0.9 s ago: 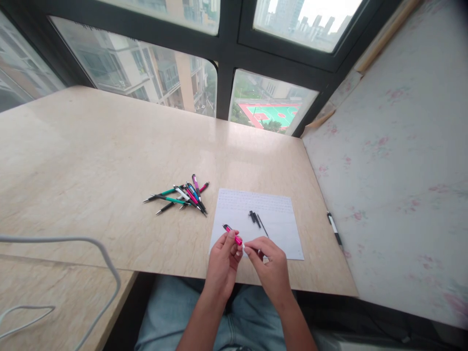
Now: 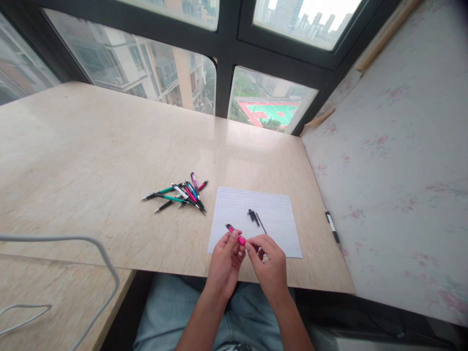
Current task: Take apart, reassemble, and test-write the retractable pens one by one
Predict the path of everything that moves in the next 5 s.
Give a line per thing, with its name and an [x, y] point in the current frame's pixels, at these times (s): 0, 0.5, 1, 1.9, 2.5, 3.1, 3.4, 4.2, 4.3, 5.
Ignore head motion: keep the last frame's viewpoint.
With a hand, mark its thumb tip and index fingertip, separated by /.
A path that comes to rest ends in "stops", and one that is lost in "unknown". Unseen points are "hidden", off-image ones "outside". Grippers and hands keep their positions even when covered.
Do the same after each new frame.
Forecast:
pink retractable pen: [236, 235] [236, 232] [229, 229] [224, 229] [220, 228] [235, 232] [233, 232] [226, 228] [225, 228] [218, 226]
thin ink refill: [262, 224] [262, 224] [263, 222] [248, 241] [252, 240] [255, 243] [251, 242] [243, 235] [243, 233] [238, 230]
left hand: [238, 233]/[240, 233] [237, 233]/[238, 229] [231, 230]/[232, 227] [227, 229]/[226, 227] [225, 229]/[224, 227] [238, 232]/[241, 230] [236, 232]/[238, 230] [228, 229]/[229, 228] [227, 228]/[228, 227] [223, 225]/[222, 223]
right hand: [249, 244]/[244, 246] [264, 238]/[260, 239] [273, 231]/[271, 232] [265, 247]/[261, 248] [270, 248]/[264, 248] [266, 242]/[261, 237] [260, 245]/[255, 242] [263, 223]/[260, 218] [261, 220]/[258, 218] [262, 238]/[260, 237]

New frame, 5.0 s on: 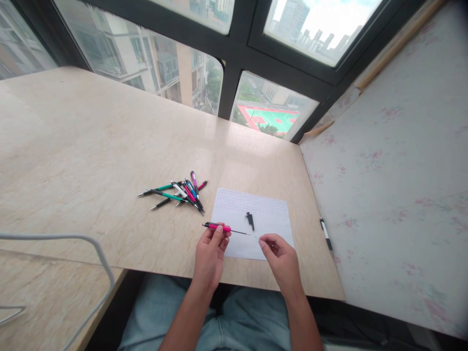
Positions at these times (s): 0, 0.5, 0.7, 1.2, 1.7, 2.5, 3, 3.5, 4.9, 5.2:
pink retractable pen: [218, 227] [223, 228] [220, 227] [222, 228] [225, 230] [229, 231] [224, 228] [224, 226] [244, 238] [245, 240]
thin ink refill: [238, 232] [243, 234] [241, 233] [243, 235] [246, 237] [248, 238] [243, 234] [244, 233] hidden hidden
narrow black pen tube: [252, 223] [252, 223] [252, 223] [252, 223] [252, 223] [252, 223] [252, 223] [267, 233] [259, 245] [261, 248]
left hand: [223, 227]/[222, 224] [228, 228]/[227, 226] [226, 228]/[225, 225] [227, 229]/[227, 226] [230, 230]/[230, 227] [234, 231]/[234, 229] [228, 228]/[228, 226] [229, 227]/[229, 225] [250, 242]/[246, 239] [251, 243]/[247, 238]
right hand: [262, 241]/[259, 241] [259, 242]/[256, 243] [261, 242]/[258, 243] [262, 243]/[259, 244] [262, 244]/[259, 245] [257, 244]/[253, 237] [255, 228]/[254, 215] [272, 238]/[266, 236] [267, 247]/[263, 250] [269, 241]/[262, 258]

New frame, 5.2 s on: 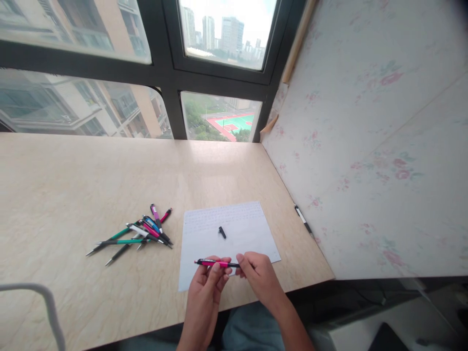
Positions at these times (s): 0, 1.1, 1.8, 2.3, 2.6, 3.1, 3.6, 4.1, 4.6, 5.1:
pink retractable pen: [215, 263] [209, 266] [207, 264] [207, 265] [207, 264] [200, 261] [199, 261] [198, 261] [209, 263] [202, 262]
narrow black pen tube: [235, 265] [231, 268] [226, 264] [225, 264] [225, 265] [218, 263] [217, 262] [218, 260] hidden hidden
black rubber grip sleeve: [222, 233] [222, 233] [222, 233] [222, 233] [222, 233] [222, 233] [231, 231] [232, 259] [225, 263] [219, 261]
left hand: [221, 264]/[219, 259] [214, 265]/[213, 262] [212, 264]/[211, 261] [213, 264]/[212, 261] [212, 264]/[212, 261] [202, 261]/[201, 259] [200, 259]/[199, 258] [201, 259]/[201, 257] [212, 263]/[210, 258] [205, 261]/[201, 258]
right hand: [240, 255]/[238, 275] [238, 258]/[238, 280] [232, 263]/[232, 269] [230, 263]/[229, 271] [230, 263]/[230, 275] [232, 244]/[230, 243] [235, 237]/[233, 237] [238, 259]/[237, 257] [231, 264]/[228, 261] [231, 241]/[227, 242]

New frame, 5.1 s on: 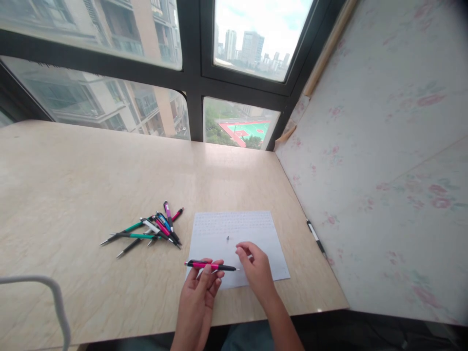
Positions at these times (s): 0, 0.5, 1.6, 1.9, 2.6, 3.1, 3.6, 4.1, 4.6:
black rubber grip sleeve: [227, 268] [220, 261] hidden hidden hidden hidden hidden hidden hidden
silver pen tip cone: [227, 238] [230, 242] [233, 265] [237, 265] [237, 271] [237, 270] hidden hidden hidden
left hand: [213, 266]/[209, 262] [204, 266]/[202, 260] [210, 269]/[206, 262] [214, 270]/[210, 263] [214, 270]/[211, 265] [214, 267]/[211, 264] [215, 267]/[212, 264] [215, 267]/[212, 263] [219, 271]/[219, 265]
right hand: [240, 249]/[236, 249] [233, 243]/[229, 244] [234, 266]/[232, 264] [239, 262]/[236, 270] [237, 270]/[237, 274] [238, 270]/[237, 275] [239, 268]/[239, 283] [238, 267]/[240, 284] [231, 280]/[230, 295]

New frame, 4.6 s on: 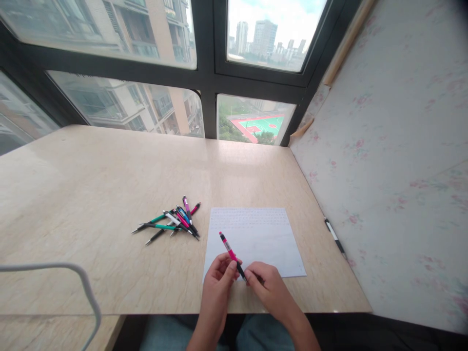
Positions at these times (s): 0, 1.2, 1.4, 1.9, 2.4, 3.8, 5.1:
pink retractable pen: [233, 256] [277, 248] [277, 248] [278, 248] [283, 246] [283, 245] [284, 235]
left hand: [235, 262]/[235, 257] [225, 259]/[225, 259] [226, 260]/[226, 258] [228, 260]/[228, 259] [229, 261]/[230, 260] [229, 260]/[231, 261] [234, 264]/[237, 259]
right hand: [247, 271]/[246, 285] [279, 247]/[292, 233] [280, 247]/[293, 234] [281, 247]/[295, 233] [287, 245]/[302, 234] [286, 244]/[302, 232] [280, 226]/[284, 238]

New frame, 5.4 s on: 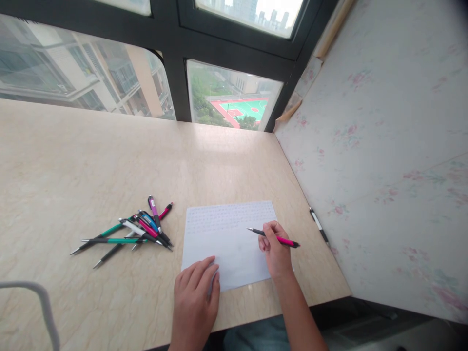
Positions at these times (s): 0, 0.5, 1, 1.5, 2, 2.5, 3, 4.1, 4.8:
pink retractable pen: [274, 237] [280, 245] [272, 232] [261, 228] [263, 227] stops
right hand: [266, 224]/[268, 234] [271, 230]/[267, 237] [255, 221]/[253, 229] [247, 220]/[249, 231] [249, 220]/[250, 231] stops

